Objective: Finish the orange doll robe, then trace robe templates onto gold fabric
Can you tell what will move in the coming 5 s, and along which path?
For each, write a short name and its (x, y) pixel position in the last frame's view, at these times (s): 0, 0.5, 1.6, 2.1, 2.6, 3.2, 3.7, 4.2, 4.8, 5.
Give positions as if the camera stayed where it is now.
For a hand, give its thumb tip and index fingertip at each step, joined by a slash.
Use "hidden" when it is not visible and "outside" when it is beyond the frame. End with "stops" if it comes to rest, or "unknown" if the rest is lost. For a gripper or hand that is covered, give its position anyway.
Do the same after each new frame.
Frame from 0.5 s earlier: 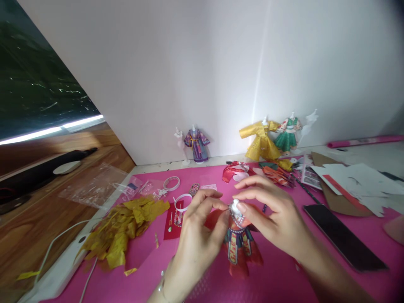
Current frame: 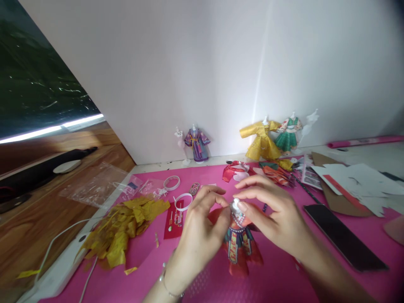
right hand: (242, 202)/(237, 202) (241, 202)/(237, 201) (240, 201)/(236, 201) (241, 201)/(237, 202) (240, 201)/(237, 202) (238, 201)/(236, 201) (239, 202)/(235, 201) (254, 204)/(250, 206) (247, 208)/(240, 205) (246, 207)/(240, 206)

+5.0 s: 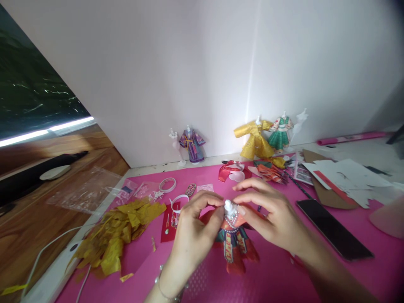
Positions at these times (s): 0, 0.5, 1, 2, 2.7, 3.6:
right hand: (241, 206)/(235, 205) (239, 207)/(233, 203) (247, 242)/(230, 227) (243, 238)/(226, 223) (251, 240)/(235, 229) (269, 238)/(257, 234)

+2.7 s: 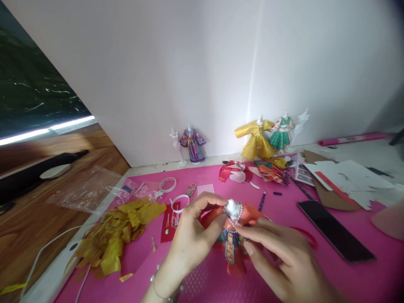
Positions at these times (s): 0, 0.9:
right hand: (252, 241)/(236, 230) (271, 240)/(258, 235)

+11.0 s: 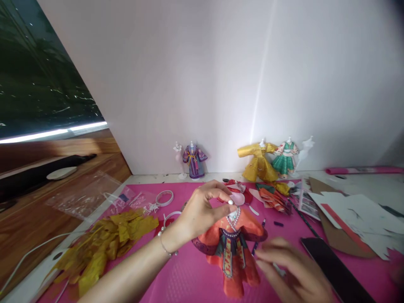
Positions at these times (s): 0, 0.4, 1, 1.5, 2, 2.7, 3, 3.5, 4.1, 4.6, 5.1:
orange doll robe on mini mannequin: (231, 238) (233, 248) (228, 246) (230, 227) (233, 222) (234, 222) (234, 222) (234, 224) (233, 229) (233, 236) (229, 232)
left hand: (238, 208)/(236, 208) (247, 224)/(243, 218) (193, 255)/(194, 269) (205, 236)/(205, 232) (214, 217)/(215, 224) (218, 218)/(217, 231) (217, 218)/(216, 230) (212, 230)/(208, 233) (194, 226)/(188, 227) (230, 212)/(229, 200) (228, 204)/(225, 204)
right hand: (264, 259)/(258, 259) (244, 220)/(232, 213) (238, 220)/(230, 210) (234, 192)/(231, 190) (239, 187)/(234, 186) (238, 188)/(233, 187) (238, 188)/(233, 187) (238, 189)/(232, 188) (240, 194)/(233, 193) (241, 200)/(227, 200) (263, 210)/(257, 202)

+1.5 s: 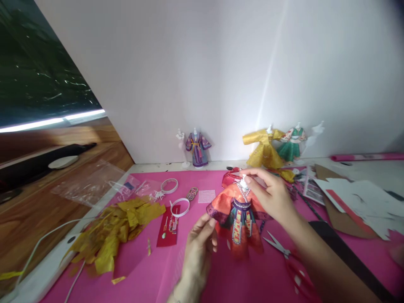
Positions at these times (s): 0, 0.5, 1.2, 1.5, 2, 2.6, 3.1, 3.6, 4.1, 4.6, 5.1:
orange doll robe on mini mannequin: (241, 211) (244, 207) (245, 207) (244, 207) (244, 209) (246, 213) (247, 221) (242, 216) (228, 206) stops
left hand: (216, 221)/(214, 217) (225, 202)/(224, 209) (228, 203)/(226, 215) (227, 203)/(226, 214) (221, 215)/(216, 217) (203, 211)/(196, 212) (242, 197)/(240, 186) (239, 189)/(236, 189) (221, 177)/(217, 178) stops
right hand: (246, 177)/(241, 175) (250, 173)/(245, 172) (250, 173)/(243, 173) (249, 174)/(243, 173) (249, 175)/(243, 174) (252, 179)/(245, 179) (257, 185)/(241, 185) (277, 195)/(270, 187) (253, 216)/(245, 210) (248, 209)/(245, 214) (249, 213)/(244, 210)

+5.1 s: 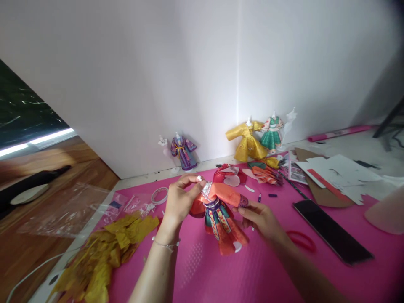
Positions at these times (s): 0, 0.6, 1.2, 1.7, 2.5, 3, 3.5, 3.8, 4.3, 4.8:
orange doll robe on mini mannequin: (215, 210) (220, 211) (226, 223) (229, 235) (230, 224) (231, 225) (232, 226) (233, 228) (234, 233) (233, 233)
left hand: (205, 181)/(203, 183) (213, 184)/(210, 185) (223, 196)/(221, 197) (232, 206)/(234, 206) (203, 220)/(207, 226) (201, 226)/(204, 228) (200, 224)/(201, 231) (194, 223)/(193, 227) (232, 199)/(234, 195) (233, 198)/(233, 201)
right hand: (237, 209)/(234, 207) (248, 206)/(247, 206) (258, 194)/(260, 191) (228, 202)/(222, 201) (235, 189)/(231, 190) (235, 191)/(231, 193) (235, 191)/(230, 193) (235, 191)/(230, 193) (239, 198)/(227, 198) (248, 199)/(230, 188)

